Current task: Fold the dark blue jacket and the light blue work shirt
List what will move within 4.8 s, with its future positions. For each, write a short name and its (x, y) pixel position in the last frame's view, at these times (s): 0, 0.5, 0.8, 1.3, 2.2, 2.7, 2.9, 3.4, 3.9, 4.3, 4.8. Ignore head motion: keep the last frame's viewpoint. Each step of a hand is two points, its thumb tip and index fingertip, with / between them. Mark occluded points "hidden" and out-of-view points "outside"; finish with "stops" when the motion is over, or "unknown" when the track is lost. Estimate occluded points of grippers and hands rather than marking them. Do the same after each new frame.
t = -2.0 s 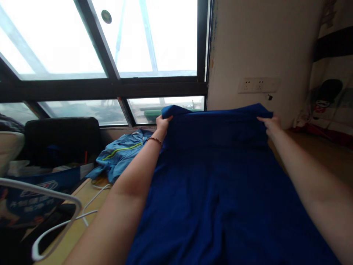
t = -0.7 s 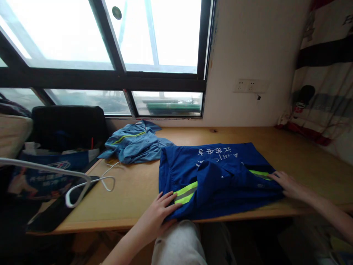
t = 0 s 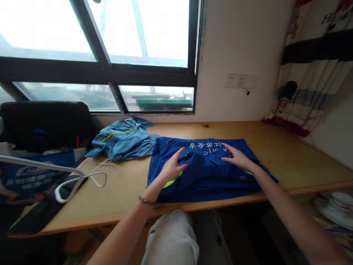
left hand: (188, 165)/(185, 149) (193, 181)/(190, 190) (194, 190)/(185, 182) (188, 191)/(187, 186) (192, 193)/(186, 194) (180, 184)/(180, 177) (178, 177)/(178, 171) (181, 165)/(180, 163) (211, 177)/(215, 164) (216, 189)/(221, 188) (204, 191)/(205, 172)
right hand: (224, 158)/(223, 144) (243, 164)/(253, 174) (233, 192)/(239, 176) (247, 177)/(244, 176) (252, 190)/(250, 189) (250, 175)/(247, 173) (247, 172)/(244, 172) (250, 166)/(248, 163) (244, 175)/(237, 162) (244, 164)/(241, 156) (213, 159)/(214, 152)

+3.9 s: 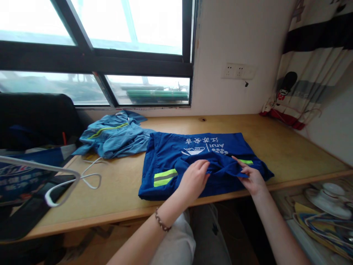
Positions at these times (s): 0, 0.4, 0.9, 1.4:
dark blue jacket: (202, 160) (202, 163) (204, 163) (208, 164)
left hand: (207, 175)/(211, 161) (212, 186)/(218, 185) (200, 189)/(202, 169) (180, 189)/(187, 175)
right hand: (241, 171)/(234, 157) (241, 160)/(238, 152) (209, 155)/(211, 147) (233, 168)/(231, 158)

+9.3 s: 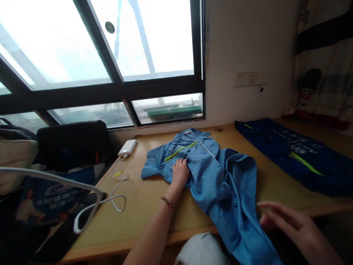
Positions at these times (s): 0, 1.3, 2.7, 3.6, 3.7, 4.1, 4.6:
light blue work shirt: (212, 177) (220, 182) (209, 185) (213, 185) stops
left hand: (186, 165)/(187, 160) (212, 165)/(206, 157) (217, 199)/(215, 182) (204, 151)/(202, 153) (205, 151)/(202, 153) (202, 152)/(200, 152) (200, 152)/(200, 153)

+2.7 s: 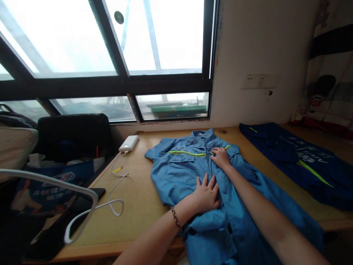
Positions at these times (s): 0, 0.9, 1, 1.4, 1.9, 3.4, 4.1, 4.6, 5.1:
left hand: (221, 205)/(220, 186) (209, 153)/(206, 154) (209, 153)/(206, 154) (207, 153)/(204, 153) (205, 153)/(205, 154) (200, 151)/(198, 145) (202, 152)/(206, 150) (201, 150)/(204, 148) (204, 165)/(204, 161)
right hand: (212, 154)/(211, 151) (211, 154)/(211, 154) (210, 151)/(209, 151) (209, 149)/(207, 154) (207, 152)/(205, 153) (207, 152)/(206, 151) (208, 165)/(205, 160) (207, 166)/(207, 167) (208, 161)/(210, 164)

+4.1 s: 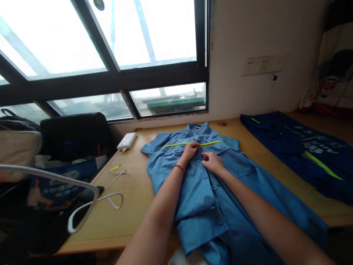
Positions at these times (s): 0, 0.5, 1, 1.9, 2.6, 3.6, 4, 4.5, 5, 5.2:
left hand: (198, 148)/(202, 145) (198, 146)/(201, 143) (200, 161)/(200, 157) (201, 159)/(198, 158) (199, 158)/(195, 157) (200, 161)/(195, 154) (200, 161)/(197, 155) (200, 162)/(200, 156) stops
right hand: (204, 161)/(201, 156) (203, 162)/(204, 163) (203, 156)/(206, 160) (202, 158)/(197, 158) (200, 160)/(201, 160) (202, 157)/(198, 156) (201, 159)/(199, 157) stops

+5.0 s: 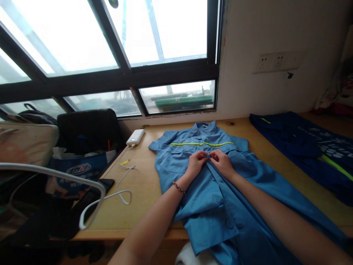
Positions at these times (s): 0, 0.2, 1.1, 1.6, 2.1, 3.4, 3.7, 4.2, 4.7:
left hand: (208, 159)/(208, 156) (208, 158)/(208, 156) (208, 148)/(208, 146) (209, 153)/(210, 146) (212, 171)/(214, 170) (218, 166)/(214, 165) (219, 166)/(216, 166) (217, 164)/(210, 161) (217, 165)/(211, 160)
right hand: (212, 158)/(209, 157) (211, 158)/(210, 155) (216, 168)/(216, 167) (222, 164)/(219, 163) (223, 160)/(220, 159) (220, 164)/(215, 164) (218, 165)/(217, 165) (215, 166)/(217, 164) (216, 161)/(219, 164)

